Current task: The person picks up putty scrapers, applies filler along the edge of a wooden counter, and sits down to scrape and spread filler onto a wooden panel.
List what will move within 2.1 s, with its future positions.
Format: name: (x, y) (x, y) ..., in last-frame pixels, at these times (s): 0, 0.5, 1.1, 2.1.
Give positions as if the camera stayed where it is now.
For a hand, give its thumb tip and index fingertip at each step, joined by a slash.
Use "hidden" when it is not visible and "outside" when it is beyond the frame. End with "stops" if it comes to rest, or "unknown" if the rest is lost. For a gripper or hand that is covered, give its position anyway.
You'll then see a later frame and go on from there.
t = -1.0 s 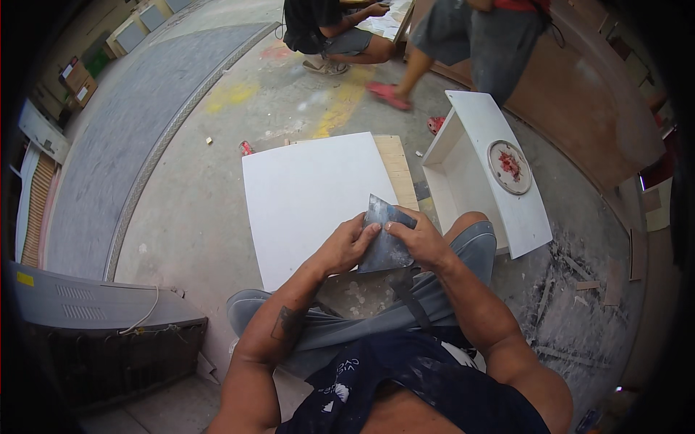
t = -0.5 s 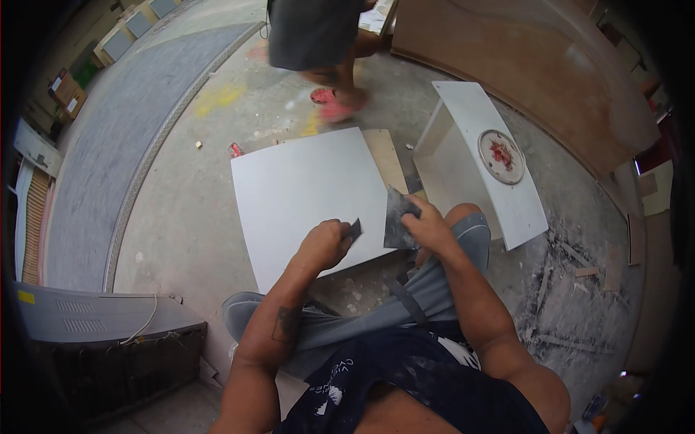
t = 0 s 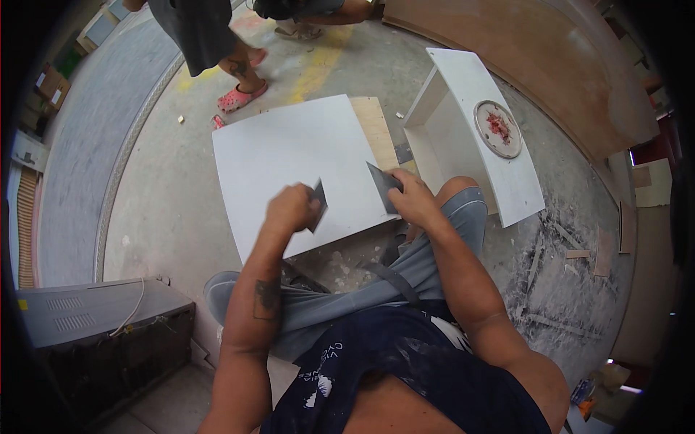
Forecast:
small dark metal putty scraper: (317, 204) (252, 140) (255, 129) (229, 142)
wide grey metal putty scraper: (384, 187) (298, 200) (361, 188) (344, 218)
left hand: (313, 202)/(306, 201) (246, 141)/(248, 146) (246, 132)/(246, 135) (221, 137)/(225, 132)
right hand: (389, 193)/(383, 179) (316, 202)/(303, 200) (374, 195)/(361, 186) (358, 219)/(353, 205)

